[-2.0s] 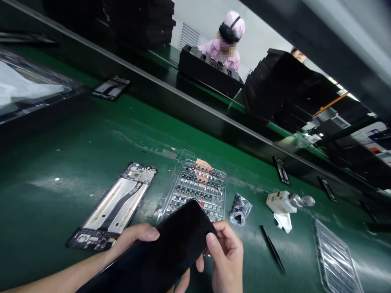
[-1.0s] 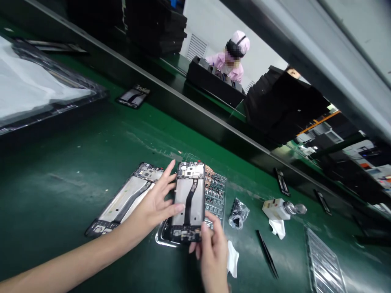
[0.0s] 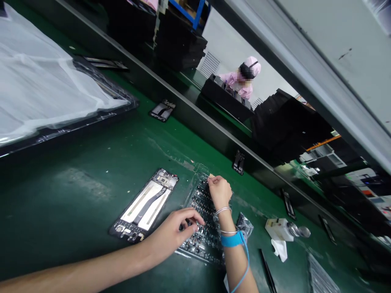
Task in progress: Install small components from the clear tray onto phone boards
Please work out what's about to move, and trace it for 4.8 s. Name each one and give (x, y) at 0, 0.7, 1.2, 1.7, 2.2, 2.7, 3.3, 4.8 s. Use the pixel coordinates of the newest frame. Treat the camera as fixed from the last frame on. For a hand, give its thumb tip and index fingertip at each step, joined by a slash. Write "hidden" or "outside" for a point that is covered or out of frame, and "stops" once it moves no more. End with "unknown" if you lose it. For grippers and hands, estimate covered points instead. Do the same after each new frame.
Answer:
small black component: hidden (204, 236) (203, 238) (201, 240) (201, 239) (202, 246) stops
left hand: (200, 226)/(205, 228) (208, 237)/(198, 251) (202, 239)/(201, 247) (204, 236)/(196, 250) (204, 234)/(197, 250) (202, 243)/(198, 258) (203, 241)/(198, 260) (202, 242)/(195, 258)
right hand: (209, 178)/(210, 183) (206, 241)/(203, 242) (203, 243)/(203, 239) (202, 242)/(200, 246) (220, 248)/(219, 256) (223, 240)/(223, 242) (241, 238)/(240, 238) (204, 248)/(206, 242)

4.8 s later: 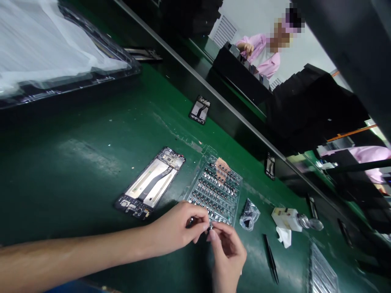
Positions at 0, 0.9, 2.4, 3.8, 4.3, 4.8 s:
phone assembly with black screen: (200, 110) (200, 110) (207, 247) (192, 242) (192, 250) (192, 254)
white wiping cloth: (244, 260) (244, 260) (265, 254) (218, 245) (235, 260) (251, 275)
small black component: (210, 228) (203, 191) (208, 220) (206, 219) (209, 225) (210, 212)
left hand: (209, 227)/(202, 241) (202, 186)/(199, 197) (212, 216)/(202, 224) (208, 215)/(202, 229) (211, 222)/(208, 237) (208, 209)/(212, 216)
right hand: (211, 231)/(212, 225) (225, 151)/(226, 151) (275, 252)/(270, 244) (225, 240)/(222, 234) (234, 239)/(230, 228) (212, 229)/(206, 225)

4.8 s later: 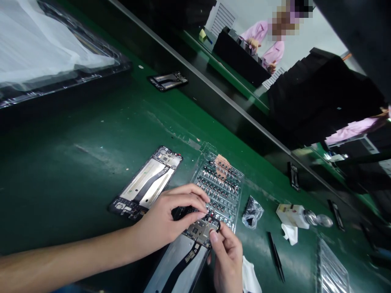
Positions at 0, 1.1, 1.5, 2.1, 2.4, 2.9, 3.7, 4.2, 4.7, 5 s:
phone assembly with black screen: (186, 260) (194, 254) (190, 256) (184, 258) (189, 251) (187, 248) hidden (184, 189) (245, 138) (250, 148)
left hand: (204, 210)/(209, 218) (205, 234)/(212, 219) (201, 242)/(210, 227) (201, 231)/(201, 236) (209, 235)/(213, 212) (190, 262)/(231, 229) (202, 210)/(223, 223) (200, 188)/(187, 154) (202, 206)/(210, 196) (200, 206)/(207, 201)
right hand: (211, 231)/(205, 225) (220, 231)/(217, 222) (212, 230)/(214, 240) (207, 233)/(209, 247) (221, 228)/(221, 241) (237, 235)/(233, 223) (223, 239)/(231, 221) (208, 231)/(215, 209) (256, 152)/(254, 151) (221, 210)/(222, 213)

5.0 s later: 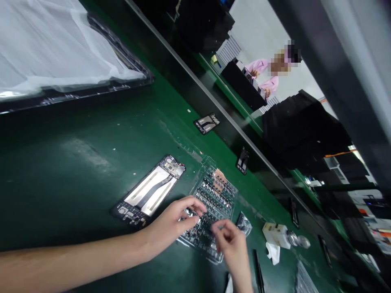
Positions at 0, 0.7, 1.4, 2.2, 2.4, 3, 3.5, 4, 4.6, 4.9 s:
phone assembly with black screen: (206, 123) (206, 123) (206, 123) (206, 123) (206, 123) (206, 123) (206, 123) (206, 123) (232, 144) (209, 216)
small black component: hidden (205, 245) (204, 245) (202, 244) (202, 246) (201, 245) (202, 243) (202, 221) (200, 206) (202, 202)
left hand: (200, 217)/(207, 213) (206, 247)/(192, 259) (199, 240)/(193, 253) (202, 244)/(195, 260) (203, 243)/(198, 258) (203, 241)/(196, 252) (206, 240)/(198, 253) (208, 216)/(200, 228) (206, 201)/(201, 212) (204, 198)/(201, 209)
right hand: (215, 223)/(215, 226) (208, 249)/(207, 257) (248, 245)/(248, 247) (237, 239)/(237, 239) (221, 242)/(220, 245) (202, 250)/(202, 251) (215, 252)/(215, 245) (229, 159)/(236, 158) (235, 154)/(240, 153) (207, 238)/(230, 215)

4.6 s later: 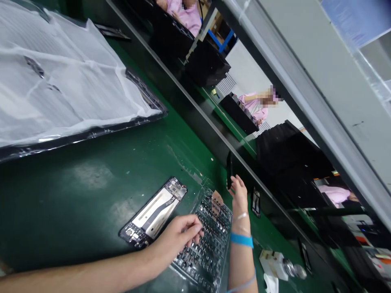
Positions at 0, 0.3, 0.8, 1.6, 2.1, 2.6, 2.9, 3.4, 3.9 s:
phone assembly with black screen: (230, 170) (215, 236) (220, 285) (218, 285) (206, 288) outside (212, 276) (211, 277) (220, 270)
small black component: (202, 229) (203, 224) (209, 244) hidden hidden hidden hidden hidden hidden
left hand: (207, 223)/(202, 235) (206, 220)/(202, 231) (204, 242)/(208, 250) (200, 255)/(213, 249) (198, 276)/(207, 262) (200, 262)/(198, 264) outside/(216, 250) (193, 264)/outside (201, 256)/outside
right hand: (232, 177)/(235, 176) (207, 262)/(228, 237) (221, 260)/(212, 253) (217, 263)/(211, 256) (208, 264)/(204, 277) (203, 268)/(200, 284) (223, 264)/(219, 278) (227, 274)/(218, 277) (243, 270)/(237, 260)

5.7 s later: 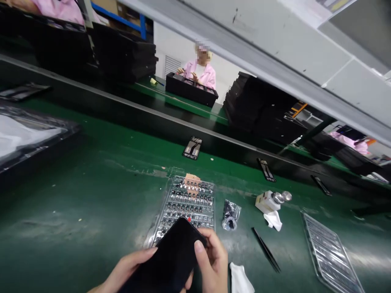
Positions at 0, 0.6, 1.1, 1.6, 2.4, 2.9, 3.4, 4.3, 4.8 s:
phone assembly with black screen: (166, 265) (158, 272) (154, 275) outside outside outside (150, 285) (147, 288) outside
black tweezers: (266, 249) (266, 249) (266, 249) (261, 233) (206, 230) (184, 289) (194, 284) (191, 278) (254, 285)
left hand: (168, 243)/(193, 285) (153, 251)/(184, 275) (166, 234)/(188, 273) (177, 274)/(177, 247) (171, 274)/(183, 244) (171, 258)/(171, 278) (164, 244)/(159, 268) (163, 246)/(156, 273) (166, 253)/(161, 280)
right hand: (197, 241)/(191, 235) (194, 241)/(191, 239) (206, 240)/(203, 227) (253, 240)/(259, 236) (198, 235)/(200, 232) (186, 284)/(179, 289) (188, 288)/(192, 285) (186, 275)/(188, 270) (242, 277)/(242, 270)

